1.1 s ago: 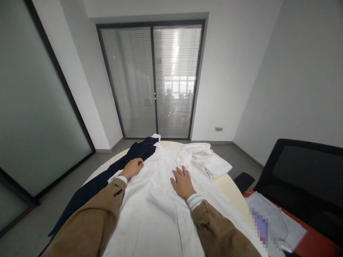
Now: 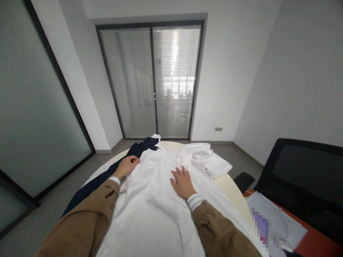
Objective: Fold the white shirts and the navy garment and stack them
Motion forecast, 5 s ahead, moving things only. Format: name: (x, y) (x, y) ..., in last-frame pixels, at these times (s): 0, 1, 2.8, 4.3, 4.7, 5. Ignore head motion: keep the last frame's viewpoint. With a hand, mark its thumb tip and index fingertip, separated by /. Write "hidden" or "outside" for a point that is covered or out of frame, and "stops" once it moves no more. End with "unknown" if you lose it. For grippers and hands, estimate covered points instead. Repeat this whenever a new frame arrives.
white long-sleeved shirt: (158, 201) (159, 199) (155, 208) (153, 214) (159, 208) (156, 207)
left hand: (140, 159)/(139, 160) (150, 155)/(148, 148) (114, 150)/(112, 148) (118, 150)/(126, 145) (143, 173)/(143, 163) (134, 185)/(128, 172)

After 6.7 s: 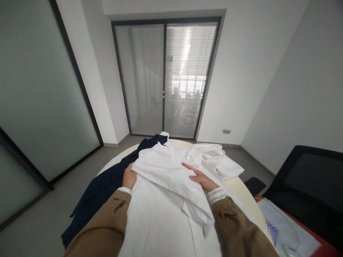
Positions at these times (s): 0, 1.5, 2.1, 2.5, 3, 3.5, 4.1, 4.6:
white long-sleeved shirt: (167, 202) (165, 202) (161, 193) (157, 193) (160, 193) (160, 196) (167, 200) (169, 203)
left hand: (135, 167)/(139, 162) (138, 172)/(140, 162) (137, 179)/(150, 173) (137, 176)/(148, 168) (134, 173)/(142, 162) (137, 173)/(143, 165) (143, 171)/(141, 165) (144, 171)/(142, 165)
right hand: (190, 176)/(182, 164) (207, 196)/(204, 193) (146, 149)/(149, 147) (147, 137)/(149, 141) (154, 152)/(155, 152) (164, 157)/(164, 158) (182, 170)/(185, 172) (178, 188)/(174, 174)

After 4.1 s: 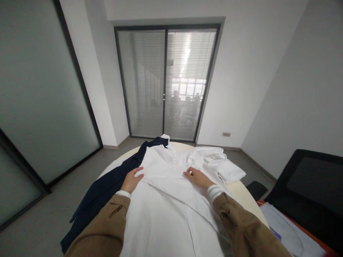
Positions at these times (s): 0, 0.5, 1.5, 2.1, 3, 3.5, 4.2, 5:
white long-sleeved shirt: (169, 204) (172, 207) (174, 210) (177, 213) (175, 205) (172, 200) (174, 204) (174, 199)
left hand: (145, 174)/(143, 168) (146, 174)/(144, 168) (143, 174)/(142, 167) (151, 177)/(148, 167) (184, 205)/(185, 187) (183, 203)/(185, 187) (158, 173)/(167, 170) (186, 203)/(186, 189)
right hand: (185, 173)/(187, 175) (181, 192)/(176, 178) (226, 215)/(216, 200) (207, 195)/(203, 181) (203, 171)/(197, 166) (214, 142)/(212, 145) (176, 175)/(184, 184) (211, 169)/(206, 166)

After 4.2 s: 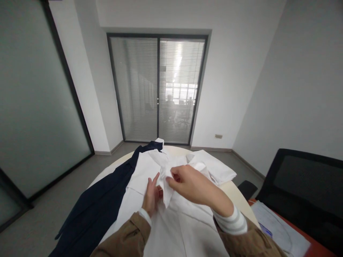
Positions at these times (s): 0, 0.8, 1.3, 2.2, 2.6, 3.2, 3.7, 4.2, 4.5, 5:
white long-sleeved shirt: (167, 208) (168, 204) (174, 208) (177, 201) (176, 202) (175, 204) (175, 209) stops
left hand: (151, 178)/(160, 174) (179, 207)/(179, 193) (185, 198)/(182, 200) (183, 158)/(181, 156) (186, 167)/(184, 164) (184, 183)/(176, 170) (188, 221)/(177, 221) (171, 229)/(170, 223) (169, 228)/(166, 225) (170, 233)/(163, 233)
right hand: (168, 179)/(176, 188) (203, 171)/(199, 169) (214, 174)/(207, 172) (205, 170)/(204, 163) (213, 172)/(208, 171) (200, 169)/(195, 166) (186, 173)/(178, 173) (183, 177)/(180, 178) (184, 178)/(181, 177) (185, 181)/(180, 181)

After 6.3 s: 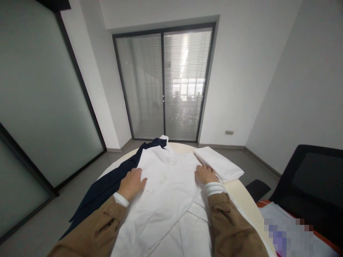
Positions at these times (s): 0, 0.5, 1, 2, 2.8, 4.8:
white long-sleeved shirt: (170, 205) (168, 204) (169, 204) (170, 204) (168, 205) (185, 208)
left hand: (145, 179)/(141, 174) (138, 169)/(138, 171) (136, 169)/(135, 168) (145, 190)/(143, 191) (135, 177)/(131, 177) (172, 211)/(179, 209)

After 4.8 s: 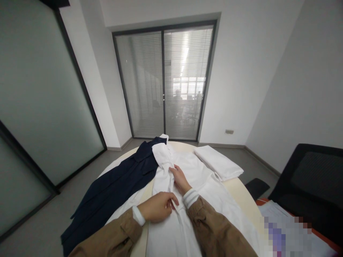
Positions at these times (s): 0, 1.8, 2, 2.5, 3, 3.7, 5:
white long-sleeved shirt: (185, 205) (183, 201) (183, 202) (177, 202) (174, 196) (174, 193) (174, 191)
left hand: (171, 208)/(179, 207) (187, 248)/(188, 237) (171, 202)/(173, 200) (154, 178)/(153, 173) (154, 178)/(154, 178) (150, 175)/(152, 176) (149, 174)/(151, 172)

